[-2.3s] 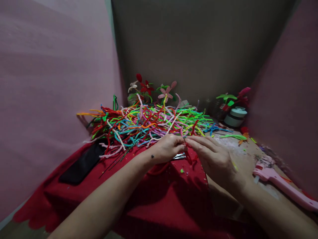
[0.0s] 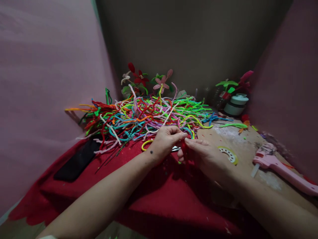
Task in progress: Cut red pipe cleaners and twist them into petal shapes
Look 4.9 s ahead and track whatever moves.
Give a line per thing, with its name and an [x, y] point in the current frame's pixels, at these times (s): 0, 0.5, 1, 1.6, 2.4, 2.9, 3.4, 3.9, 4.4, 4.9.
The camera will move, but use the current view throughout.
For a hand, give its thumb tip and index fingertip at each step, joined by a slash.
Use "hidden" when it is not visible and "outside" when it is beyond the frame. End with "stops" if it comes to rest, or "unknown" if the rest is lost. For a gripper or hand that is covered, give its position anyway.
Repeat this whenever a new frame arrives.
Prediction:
red pipe cleaner: [185, 141] [195, 134] [196, 138] [201, 137] [199, 138] [198, 137] [193, 135] stops
left hand: [186, 134]/[180, 140] [194, 140]/[189, 147] [194, 149]/[188, 152] [191, 147]/[196, 139] [191, 150]/[197, 148] [192, 149]/[198, 149] [187, 144]/[188, 146] [187, 147]/[189, 145] [189, 145]/[190, 129] [193, 144]/[185, 143]
right hand: [182, 140]/[178, 150] [191, 131]/[188, 134] [192, 133]/[193, 135] [195, 129]/[199, 129] [193, 132]/[195, 131] [192, 135]/[194, 137] [190, 139]/[191, 141] [186, 138]/[190, 147] [188, 139]/[192, 145] [187, 142]/[187, 147]

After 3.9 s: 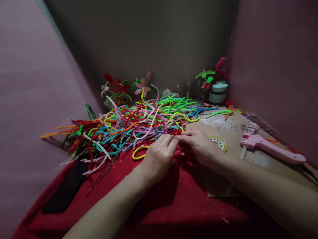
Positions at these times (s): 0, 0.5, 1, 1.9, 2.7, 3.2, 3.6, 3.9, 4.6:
red pipe cleaner: [177, 135] [176, 135] [176, 135] [179, 134] [171, 130] [173, 131] [175, 133] [173, 131] [175, 130]
left hand: [174, 146]/[176, 144] [174, 144]/[171, 128] [177, 142]/[170, 143] [175, 138]/[174, 142] [167, 135]/[166, 137] [171, 140]/[171, 139] [172, 143]/[175, 138] [172, 139]/[173, 135] [174, 139]/[177, 134]
right hand: [171, 138]/[177, 146] [172, 138]/[177, 144] [172, 141]/[173, 146] [174, 134]/[176, 137] [169, 142]/[175, 148] [173, 134]/[174, 138] [173, 138]/[174, 141] [172, 134]/[173, 141] [172, 137]/[176, 142]

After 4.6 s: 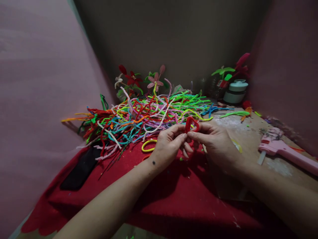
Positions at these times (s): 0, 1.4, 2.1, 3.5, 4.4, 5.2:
red pipe cleaner: [190, 126] [193, 127] [187, 131] [186, 135] stops
left hand: [189, 135]/[190, 131] [187, 139]/[186, 142] [186, 132]/[186, 130] [188, 134]/[183, 139] [184, 132]/[180, 137] [185, 133]/[178, 139]
right hand: [186, 133]/[189, 138] [186, 131]/[187, 134] [183, 139]/[187, 146] [183, 144]/[188, 149] [181, 146]/[187, 153] [181, 144]/[184, 151]

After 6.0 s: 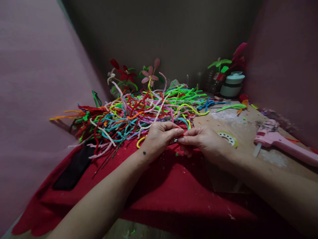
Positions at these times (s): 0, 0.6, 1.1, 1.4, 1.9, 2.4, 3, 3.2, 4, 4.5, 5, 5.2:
red pipe cleaner: [182, 133] [178, 133] [178, 133] [180, 129] [181, 126] [180, 127] [180, 128] [180, 128] [180, 127] [181, 131] [178, 125] [178, 125]
left hand: [181, 131]/[180, 136] [178, 125]/[173, 129] [175, 124]/[172, 130] [180, 129]/[175, 134] [181, 136]/[175, 137] [178, 132]/[177, 133] [177, 134]/[177, 131] [177, 136]/[178, 131] [181, 130]/[178, 133] [180, 128]/[179, 132] [180, 128]/[180, 129] [181, 129]/[181, 130]
right hand: [174, 140]/[179, 147] [175, 140]/[182, 150] [173, 141]/[180, 149] [176, 137]/[178, 145] [178, 132]/[181, 136] [176, 133]/[179, 135] [177, 136]/[178, 133] [176, 138]/[180, 135] [175, 135]/[178, 138] [174, 138]/[180, 140] [177, 134]/[178, 134] [178, 132]/[181, 134]

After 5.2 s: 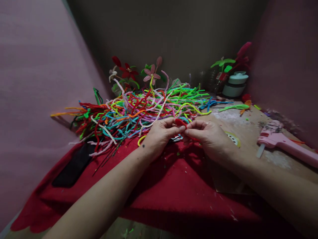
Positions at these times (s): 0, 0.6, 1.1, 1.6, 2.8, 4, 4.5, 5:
red pipe cleaner: [181, 124] [181, 127] [181, 127] [182, 132] [183, 135] [185, 124] [188, 124] [196, 115]
left hand: [184, 128]/[184, 129] [187, 132]/[185, 133] [186, 132]/[182, 134] [183, 127]/[181, 132] [186, 137]/[182, 138] [177, 118]/[177, 127] [179, 137]/[179, 141] [192, 129]/[192, 134]
right hand: [180, 130]/[183, 133] [184, 134]/[184, 138] [180, 134]/[183, 135] [173, 141]/[178, 148] [175, 143]/[176, 149] [178, 132]/[178, 135] [180, 131]/[187, 139] [186, 119]/[188, 124]

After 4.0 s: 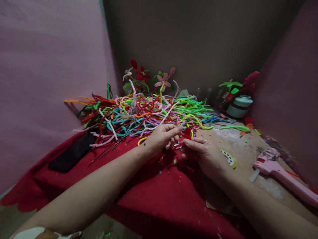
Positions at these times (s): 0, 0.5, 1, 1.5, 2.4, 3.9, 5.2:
red pipe cleaner: [187, 135] [190, 136] [200, 129] [197, 131] [193, 128] [184, 137] [186, 135]
left hand: [182, 128]/[180, 136] [180, 146]/[178, 150] [194, 141]/[192, 146] [197, 150]/[191, 154] [186, 139]/[185, 145] [179, 144]/[183, 143] [185, 136]/[186, 136]
right hand: [180, 141]/[179, 144] [182, 140]/[187, 149] [189, 131]/[191, 135] [189, 134]/[190, 137] [186, 134]/[186, 139] [179, 144]/[178, 148] [181, 140]/[181, 150]

